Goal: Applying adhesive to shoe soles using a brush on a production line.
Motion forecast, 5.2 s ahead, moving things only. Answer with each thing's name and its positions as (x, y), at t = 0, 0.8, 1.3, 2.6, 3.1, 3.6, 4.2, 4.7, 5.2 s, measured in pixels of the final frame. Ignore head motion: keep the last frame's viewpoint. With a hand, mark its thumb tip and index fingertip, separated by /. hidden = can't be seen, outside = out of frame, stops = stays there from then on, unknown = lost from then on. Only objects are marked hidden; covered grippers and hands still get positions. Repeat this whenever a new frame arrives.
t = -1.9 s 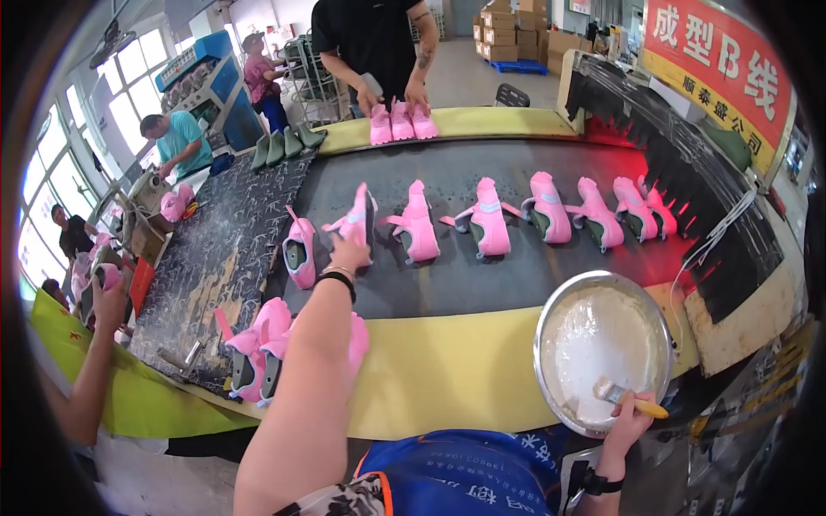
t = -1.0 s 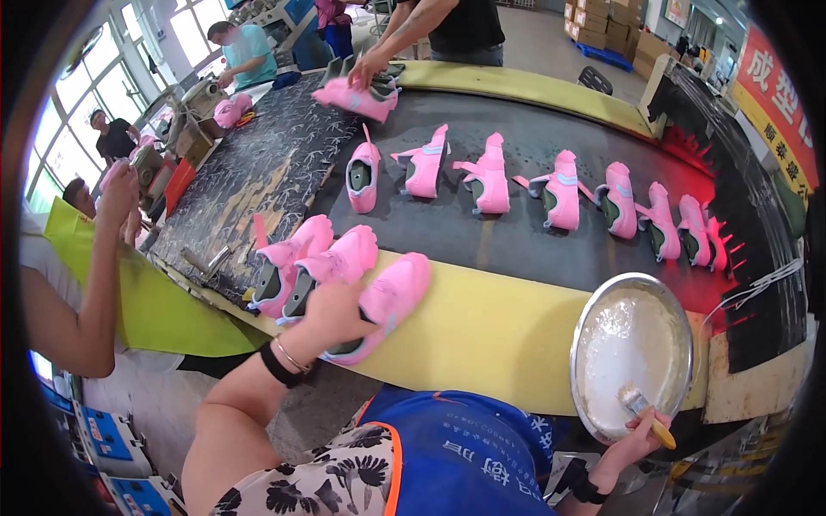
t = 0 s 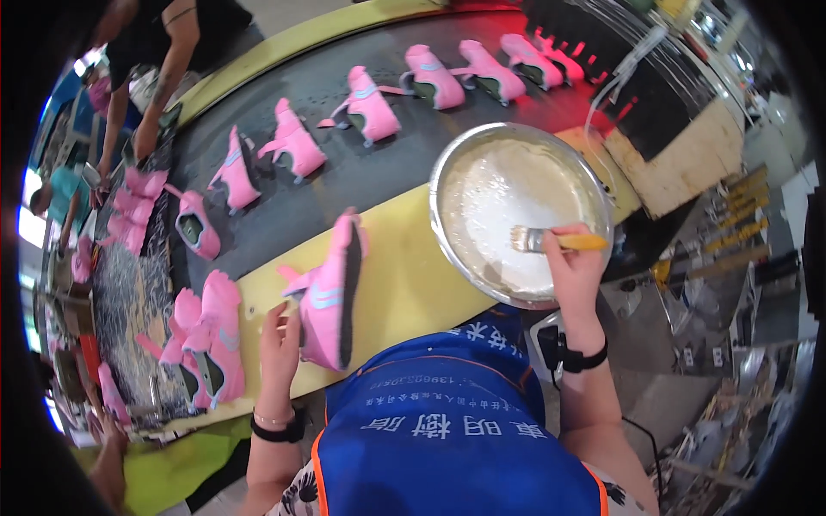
yellow-handled glue brush: (558, 240) (572, 226) hidden (509, 197) (531, 191) (508, 282) (549, 254) (546, 255) (542, 256)
pink shoe with pale blue stripe: (330, 292) (429, 277) (404, 279) (410, 276) (410, 276) (408, 287) (222, 185) (207, 190) (200, 195)
left hand: (306, 318)/(293, 307) (393, 321)/(395, 272) (380, 318)/(389, 264) (360, 310)/(378, 269) (361, 317)/(377, 270) (375, 337)/(374, 281) (233, 230)/(257, 209) (215, 198)/(211, 203) (224, 196)/(194, 199)
right hand: (553, 234)/(558, 234) (554, 228)/(561, 218) (508, 229)/(504, 223) (496, 197)/(500, 192) (519, 193)/(530, 196) (491, 275)/(508, 287) (548, 246)/(552, 256) (543, 248)/(548, 256) (541, 250)/(545, 258)

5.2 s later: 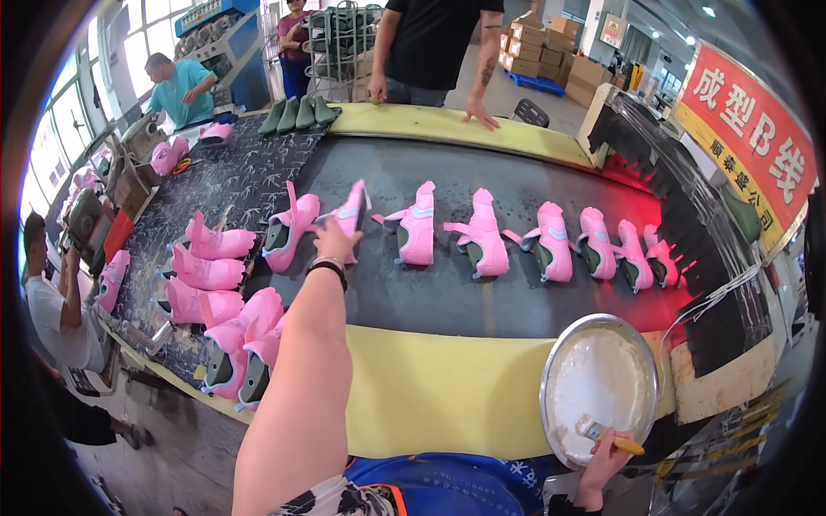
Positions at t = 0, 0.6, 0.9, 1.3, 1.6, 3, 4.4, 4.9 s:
yellow-handled glue brush: (609, 436) (609, 435) (607, 434) (614, 432) (612, 425) (565, 434) (566, 432) (546, 443)
pink shoe with pale blue stripe: (346, 219) (362, 224) stops
pink shoe with strap: (289, 232) (298, 224) (297, 231) (331, 283) (373, 371) (504, 411) (487, 414) (481, 412)
left hand: (363, 235)/(330, 213) (291, 244)/(282, 245) (297, 225)/(302, 230) (323, 296)/(340, 300) (339, 394)/(335, 381) (471, 425)/(481, 386) (449, 438)/(454, 387) (444, 439)/(449, 391)
right hand: (611, 431)/(611, 438) (610, 431)/(604, 438) (612, 430)/(604, 440) (619, 424)/(614, 424) (610, 419)/(611, 422) (563, 435)/(562, 430) (561, 423)/(566, 436) (540, 432)/(545, 448)

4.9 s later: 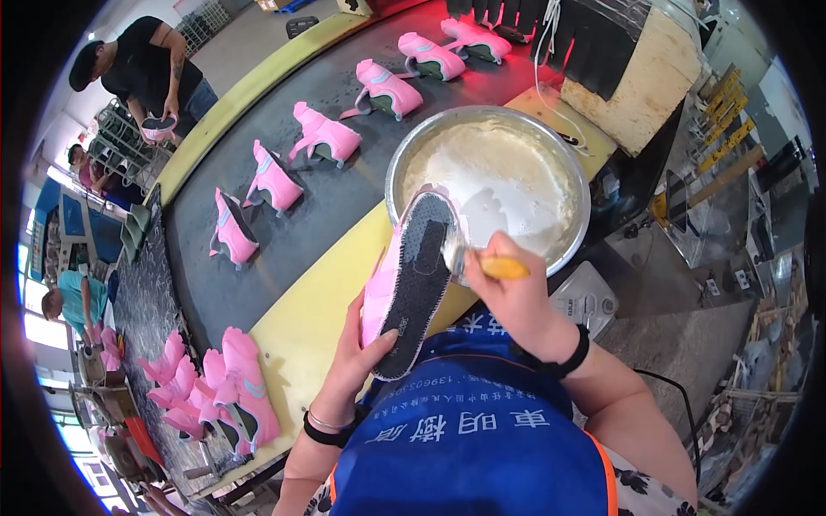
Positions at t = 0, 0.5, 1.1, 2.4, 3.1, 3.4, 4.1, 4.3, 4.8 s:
yellow-handled glue brush: (485, 263) (480, 180) (538, 227) (543, 221) (533, 232) (519, 215) (503, 215) (518, 210) (405, 289)
pink shoe with strap: (410, 283) (403, 284) (367, 300) (201, 268) stops
pink shoe with pale blue stripe: (246, 390) (246, 390) (246, 390) (246, 390) (321, 327) (311, 333) (355, 306) (370, 306) (354, 310)
left hand: (397, 334)/(375, 287) (378, 334)/(368, 285) (334, 348)/(363, 325) (275, 341)/(227, 332) (344, 355)/(306, 358) (318, 357)/(270, 338) (329, 357)/(336, 306) (346, 346)/(349, 293) (340, 345)/(345, 290)
right hand: (466, 257)/(491, 268) (465, 186)/(486, 190) (530, 220)/(538, 226) (540, 210)/(543, 223) (531, 224)/(533, 227) (505, 218)/(513, 214) (493, 217)/(499, 209) (504, 215)/(509, 208) (418, 291)/(398, 289)

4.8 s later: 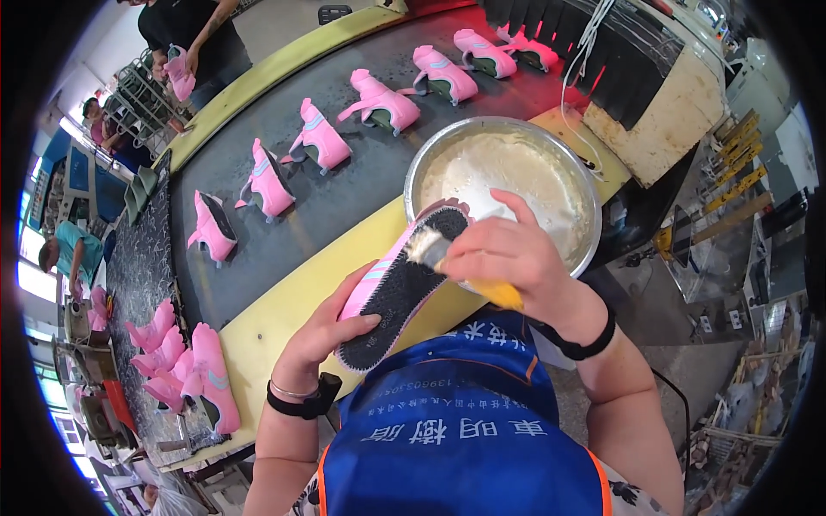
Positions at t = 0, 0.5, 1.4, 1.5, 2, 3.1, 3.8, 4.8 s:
yellow-handled glue brush: (465, 268) (460, 233) (473, 257) (457, 298) (476, 196) (546, 236) (528, 232) (518, 249)
pink shoe with pale blue stripe: (398, 286) (396, 286) (392, 297) (395, 299) (385, 300) (242, 330) (250, 317) (247, 320)
left hand: (378, 323)/(383, 266) (363, 321)/(378, 266) (367, 346)/(368, 288) (369, 348)/(367, 293) (357, 348)/(358, 288) (253, 359)/(221, 344) (262, 349)/(226, 337) (262, 346)/(228, 339)
right hand: (476, 272)/(459, 267) (460, 238)/(455, 223) (456, 247)/(475, 261) (438, 292)/(461, 302) (457, 198)/(472, 202) (540, 232)/(542, 240) (549, 226)/(548, 234) (525, 241)/(523, 255)

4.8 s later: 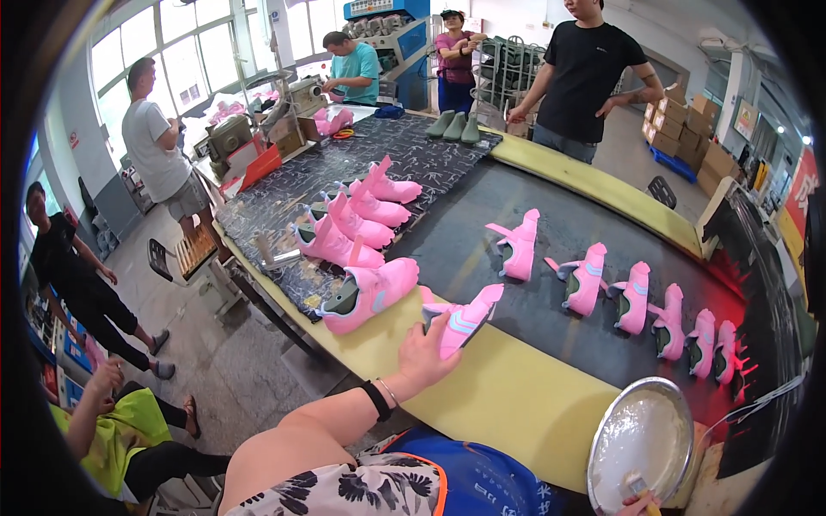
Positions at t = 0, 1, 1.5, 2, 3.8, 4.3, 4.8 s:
pink shoe with pale blue stripe: (463, 321) (461, 320) (463, 317) (460, 317) (456, 314) (452, 316) (462, 218)
left hand: (457, 352)/(447, 314) (456, 351)/(445, 313) (456, 349)/(446, 311) (455, 348)/(445, 309) (451, 343)/(441, 306) (441, 358)/(418, 329) (467, 244)/(452, 226)
right hand: (650, 492)/(637, 498) (661, 494)/(654, 490) (657, 486)/(660, 487) (655, 487)/(647, 491) (647, 485)/(640, 487) stops

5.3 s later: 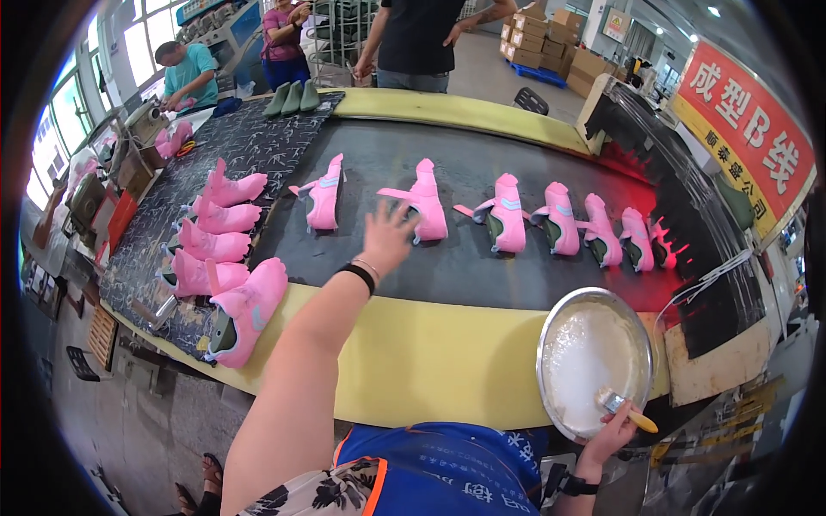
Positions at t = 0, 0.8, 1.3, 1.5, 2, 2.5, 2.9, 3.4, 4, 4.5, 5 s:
yellow-handled glue brush: (627, 412) (620, 391) (623, 394) (624, 395) (627, 398) (627, 400) (627, 397) (620, 401) (615, 404) (610, 405) (608, 405)
pink shoe with loose strap: (246, 311) (246, 311) (255, 299) (256, 299) (331, 321) (356, 336) (400, 362) (400, 362) (396, 359) (405, 325) (363, 322)
pink shoe with loose strap: (206, 276) (206, 276) (206, 276) (206, 276) (206, 276) (206, 276) (206, 276) (220, 279) (316, 317) (316, 317) (310, 301)
left hand: (404, 245)/(415, 217) (407, 301)/(402, 254) (266, 308)/(226, 298) (268, 307)/(225, 297) (335, 356)/(294, 329) (352, 354)/(313, 321) (292, 325)/(267, 297) (208, 284)/(191, 263) (365, 377)/(347, 341) (403, 363)/(377, 318) (301, 333)/(269, 295)
right hand: (627, 404)/(624, 402) (630, 395)/(626, 398) (624, 379)/(619, 379) (626, 377)/(621, 375) (629, 390)/(623, 387) (627, 392)/(625, 389) (627, 388)/(625, 385) (622, 394)/(621, 389) (619, 397)/(613, 393) (613, 397)/(608, 394) (611, 397)/(607, 393)

